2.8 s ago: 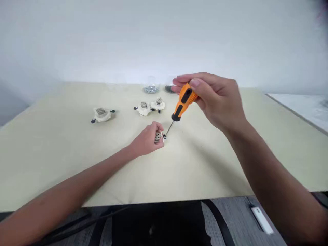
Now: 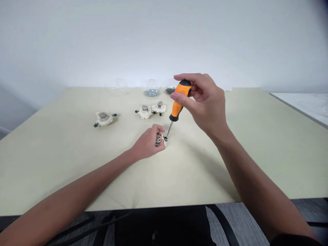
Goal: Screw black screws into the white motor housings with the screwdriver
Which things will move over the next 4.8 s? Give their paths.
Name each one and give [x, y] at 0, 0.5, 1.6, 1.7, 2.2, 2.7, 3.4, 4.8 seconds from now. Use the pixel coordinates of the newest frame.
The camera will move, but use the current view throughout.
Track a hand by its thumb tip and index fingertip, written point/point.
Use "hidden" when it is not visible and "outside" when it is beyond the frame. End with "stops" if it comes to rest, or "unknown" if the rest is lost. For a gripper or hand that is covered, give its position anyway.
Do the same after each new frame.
right hand: [175, 95]/[175, 80] [173, 98]/[172, 78] [177, 96]/[174, 79] [182, 94]/[174, 76] [182, 96]/[175, 74] [181, 95]/[175, 77] [183, 97]/[174, 76] [179, 93]/[172, 86]

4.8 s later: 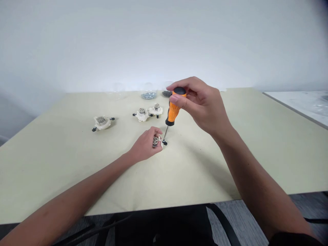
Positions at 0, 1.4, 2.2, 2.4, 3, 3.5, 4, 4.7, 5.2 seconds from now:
right hand: [174, 97]/[168, 91] [173, 94]/[163, 97] [170, 107]/[158, 96] [162, 103]/[164, 98] [179, 99]/[158, 87] [171, 93]/[164, 85] [168, 105]/[173, 95] [171, 100]/[156, 89] [175, 91]/[170, 92]

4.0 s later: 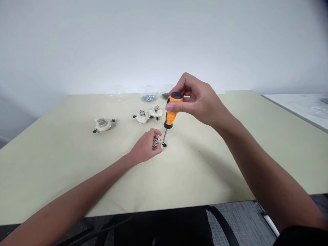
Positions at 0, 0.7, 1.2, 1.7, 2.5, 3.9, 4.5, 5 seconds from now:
right hand: [168, 106]/[173, 97] [171, 101]/[156, 91] [175, 93]/[170, 94] [171, 97]/[164, 96] [174, 103]/[160, 99] [172, 105]/[159, 96] [174, 111]/[164, 100] [179, 104]/[179, 94]

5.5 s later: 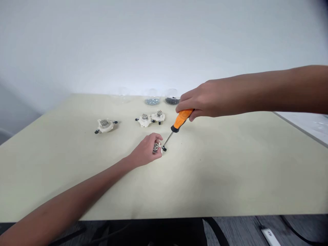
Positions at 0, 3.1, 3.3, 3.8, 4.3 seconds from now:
orange and black screwdriver: [179, 122] [175, 122] [179, 123] [187, 125] [182, 136]
left hand: [159, 149]/[161, 140] [160, 150]/[161, 140] [159, 151]/[161, 141] [154, 137]/[152, 132] [154, 139]/[152, 133]
right hand: [189, 117]/[192, 113] [171, 106]/[179, 104] [184, 127]/[186, 120] [190, 127]/[192, 125] [185, 138]/[184, 133]

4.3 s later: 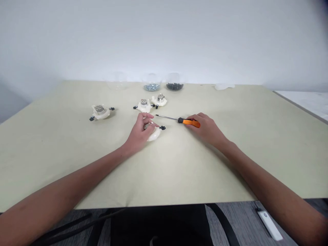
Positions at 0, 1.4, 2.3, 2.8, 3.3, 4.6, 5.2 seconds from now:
white motor housing: [153, 132] [159, 137] [168, 140] [170, 137] [174, 140] [174, 142] [171, 139]
left hand: [154, 125]/[152, 118] [160, 132]/[160, 121] [168, 139]/[164, 138] [168, 141]/[164, 136] [172, 147]/[167, 139] [173, 149]/[169, 140] [168, 141]/[161, 138]
right hand: [188, 124]/[186, 120] [168, 138]/[174, 138] [176, 129]/[178, 130] [178, 127]/[168, 123] [179, 123]/[171, 128] [179, 128]/[173, 128] [181, 130]/[175, 128]

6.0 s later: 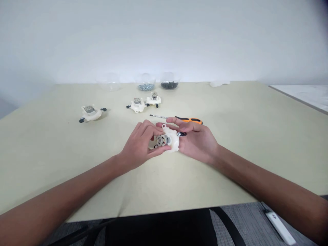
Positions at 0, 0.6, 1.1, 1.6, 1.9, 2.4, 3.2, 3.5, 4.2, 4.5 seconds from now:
orange and black screwdriver: [183, 119] [183, 119] [183, 119] [183, 119] [183, 119] [183, 119] [222, 84] [186, 78] [173, 95] [173, 95]
white motor housing: [169, 140] [167, 138] [161, 133] [160, 133] [159, 133] [159, 133] [151, 133] stops
left hand: [169, 148]/[161, 138] [166, 143]/[157, 138] [158, 130]/[152, 131] [157, 126]/[150, 131] [156, 124]/[150, 131] [158, 125]/[151, 132] [154, 133]/[150, 128] [155, 136]/[156, 132] stops
right hand: [181, 130]/[170, 121] [177, 117]/[168, 129] [170, 131]/[160, 122] [166, 133]/[164, 123] [174, 121]/[169, 124] [173, 121]/[171, 127] [236, 64]/[236, 51] [196, 10]/[195, 36] [179, 32]/[170, 66] [175, 40]/[174, 66]

